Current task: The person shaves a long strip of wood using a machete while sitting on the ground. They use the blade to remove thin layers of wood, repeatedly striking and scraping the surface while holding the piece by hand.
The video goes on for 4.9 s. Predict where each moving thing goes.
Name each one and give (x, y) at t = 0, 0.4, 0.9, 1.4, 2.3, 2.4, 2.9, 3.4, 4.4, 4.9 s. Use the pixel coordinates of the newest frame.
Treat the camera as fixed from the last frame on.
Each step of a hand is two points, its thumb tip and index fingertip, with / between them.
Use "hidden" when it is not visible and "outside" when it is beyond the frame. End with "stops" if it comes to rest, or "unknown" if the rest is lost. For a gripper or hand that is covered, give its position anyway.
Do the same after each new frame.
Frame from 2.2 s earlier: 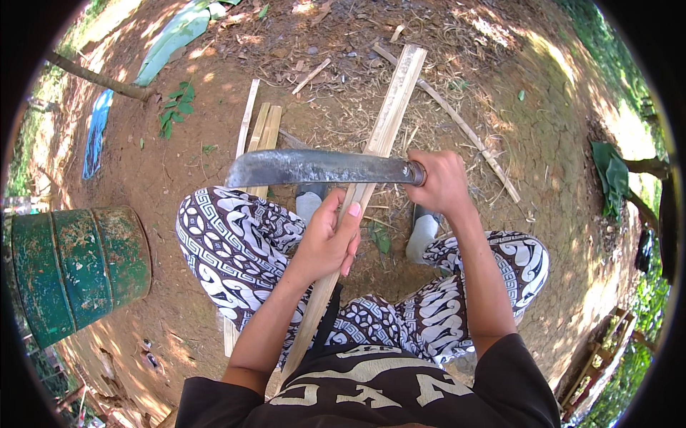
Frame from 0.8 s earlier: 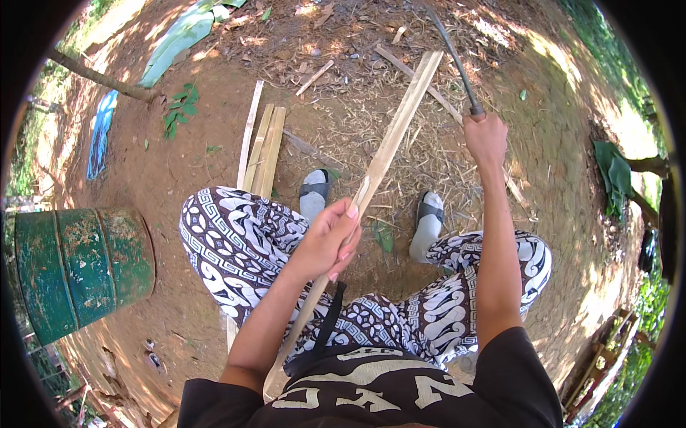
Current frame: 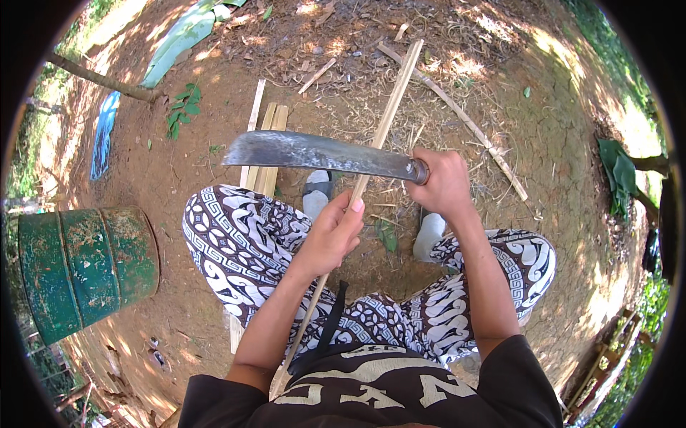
machete with a dark steel blade: (332, 154) (475, 75) (345, 148) (373, 139) (344, 159) (344, 160) (467, 112) (346, 140) (399, 108) (416, 96)
long pale wood strip: (355, 201) (352, 210) (352, 209) (352, 215) (354, 213) (355, 214) (351, 220) (351, 213) stops
left hand: (358, 197)/(363, 218) (368, 198)/(363, 210) (370, 204)/(366, 205) (367, 211)/(360, 216) (367, 210)/(364, 212) (366, 211)/(361, 214) (361, 215)/(354, 221) (363, 205)/(366, 211) (362, 196)/(363, 204) (359, 211)/(364, 220)
right hand: (415, 173)/(420, 171) (475, 126)/(477, 137) (421, 171)/(424, 168) (430, 164)/(432, 160) (413, 181)/(417, 180) (412, 182)/(415, 178) (462, 151)/(464, 152) (409, 175)/(414, 176) (438, 145)/(441, 145) (446, 142)/(448, 143)

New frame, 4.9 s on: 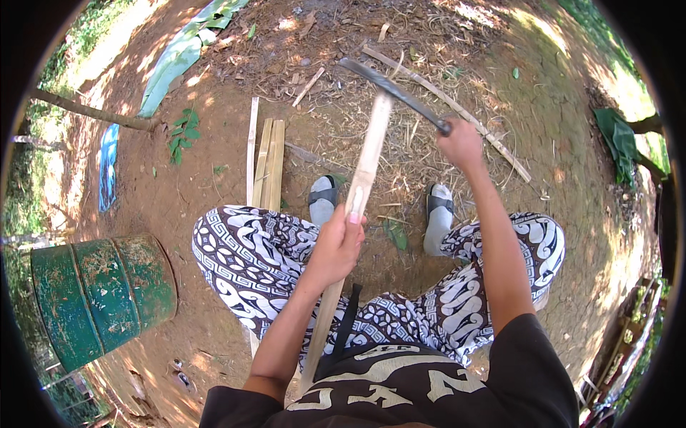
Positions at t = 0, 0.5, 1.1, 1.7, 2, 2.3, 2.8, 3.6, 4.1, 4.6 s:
machete with a dark steel blade: (403, 95) (364, 122) (348, 169) (344, 163) (352, 137) (362, 119) (388, 114) (452, 99) (408, 89) (334, 157)
long pale wood strip: (352, 219) (346, 213) (356, 218) (357, 217) (359, 217) (356, 216) (364, 221) (357, 236) (351, 222) (358, 218)
left hand: (359, 215)/(366, 224) (350, 201)/(364, 210) (365, 212)/(370, 219) (365, 208)/(373, 218) (365, 209)/(374, 219) (367, 208)/(374, 218) (365, 213)/(373, 223) (363, 229)/(371, 239) (356, 202)/(374, 214) (356, 195)/(379, 208)
right hand: (439, 136)/(441, 137) (418, 157)/(422, 158) (414, 176)/(414, 169) (417, 165)/(421, 162) (418, 162)/(421, 162) (423, 154)/(426, 156) (429, 150)/(428, 150) (460, 141)/(461, 140) (437, 143)/(443, 149) (410, 173)/(414, 168)

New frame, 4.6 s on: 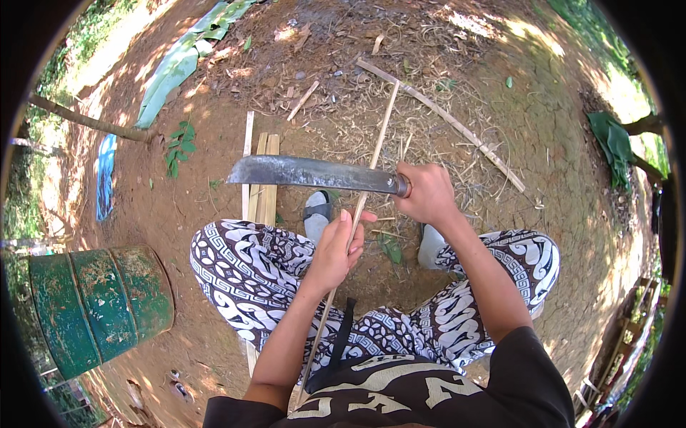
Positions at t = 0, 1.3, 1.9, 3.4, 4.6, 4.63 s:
machete with a dark steel blade: (327, 173) (364, 146) (337, 154) (408, 113) (396, 113) (393, 112)
long pale wood strip: (350, 233) (350, 235) (353, 235) (343, 249) stops
left hand: (348, 212)/(372, 224) (365, 224)/(361, 229) (357, 215)/(375, 216) (346, 219)/(359, 220) (360, 212)/(352, 214) (360, 212)/(352, 215)
right hand: (401, 188)/(406, 183) (425, 163)/(426, 159) (405, 182)/(412, 182) (437, 158)/(437, 155) (434, 153)/(438, 152) (431, 155)/(435, 154)

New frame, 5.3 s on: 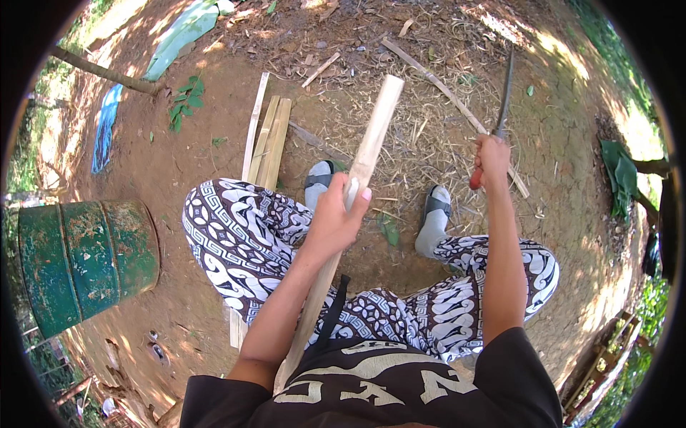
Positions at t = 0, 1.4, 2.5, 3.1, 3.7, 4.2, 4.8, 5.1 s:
machete with a dark steel blade: (506, 98) (329, 168) (307, 189) (485, 87) (320, 184) (449, 92) (318, 203) (496, 83)
long pale wood strip: (345, 216) (353, 201) (356, 187) (352, 190) (355, 194) (350, 191) (355, 186) (354, 184)
left hand: (369, 192)/(358, 190) (348, 181)/(355, 207) (347, 171)/(359, 200) (353, 178)/(355, 203) (353, 186)/(360, 195) (342, 167)/(352, 194) (353, 170)/(361, 196) (350, 171)/(356, 196)
right hand: (480, 139)/(476, 142) (398, 193)/(404, 186) (378, 212)/(383, 205) (469, 136)/(474, 146) (395, 195)/(401, 189) (442, 151)/(448, 157) (394, 193)/(402, 184) (467, 124)/(466, 134)

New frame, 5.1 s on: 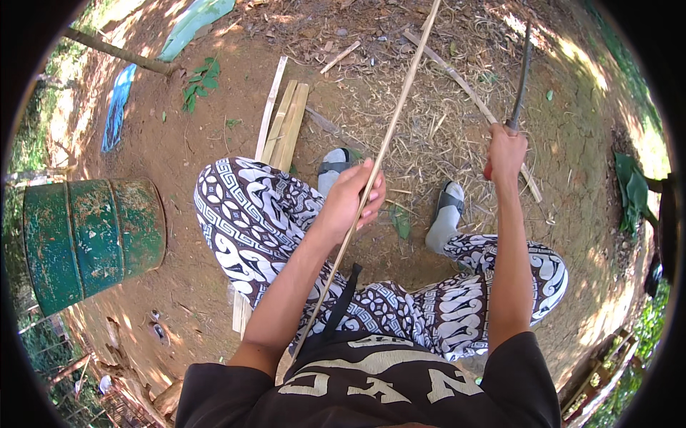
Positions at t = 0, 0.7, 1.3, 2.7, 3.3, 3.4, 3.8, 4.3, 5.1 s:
machete with a dark steel blade: (521, 86) (507, 77) (347, 164) (427, 80) (443, 88) (488, 78) (318, 189) (430, 92) (306, 202)
long pale wood strip: (374, 173) (417, 184) (383, 178) (374, 171) (384, 176) (384, 174) (372, 167) (384, 170) (366, 174)
left hand: (371, 160)/(376, 186) (391, 190)/(392, 229) (372, 178)/(374, 212) (367, 161)/(372, 192) (374, 178)/(367, 207) (373, 173)/(368, 202) (361, 154)/(372, 190) (370, 178)/(369, 217) (361, 149)/(367, 187)
right hand: (489, 124)/(488, 134) (467, 117)/(475, 141) (428, 173)/(435, 166) (450, 153)/(454, 157) (467, 143)/(469, 144) (482, 134)/(484, 139) (397, 198)/(406, 193) (454, 142)/(458, 141) (386, 216)/(392, 207)

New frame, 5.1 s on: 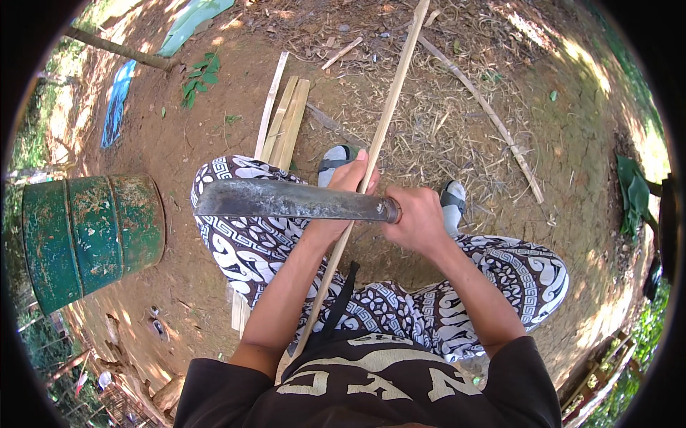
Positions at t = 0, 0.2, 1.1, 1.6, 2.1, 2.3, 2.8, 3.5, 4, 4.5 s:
machete with a dark steel blade: (305, 201) (312, 209) (466, 85) (484, 92) (447, 83) (403, 87) (491, 82) (326, 194) (482, 117) (326, 177)
long pale wood strip: (368, 173) (373, 172) (385, 185) (390, 186) (376, 175) (387, 179) (411, 175) (382, 168) (391, 170) (385, 165)
left hand: (362, 148)/(368, 186) (365, 151)/(371, 190) (372, 183)/(369, 220) (372, 199)/(365, 234) (373, 164)/(373, 196) (380, 166)/(383, 194) (390, 187)/(387, 221) (367, 179)/(371, 210) (376, 174)/(378, 206) (376, 180)/(382, 196)
right hand: (387, 216)/(393, 206) (392, 210)/(401, 202) (486, 142)/(489, 142) (502, 144)/(505, 145) (429, 138)/(433, 160) (395, 160)/(419, 183) (458, 131)/(464, 158) (409, 195)/(415, 187) (470, 140)/(472, 148) (404, 194)/(412, 188)

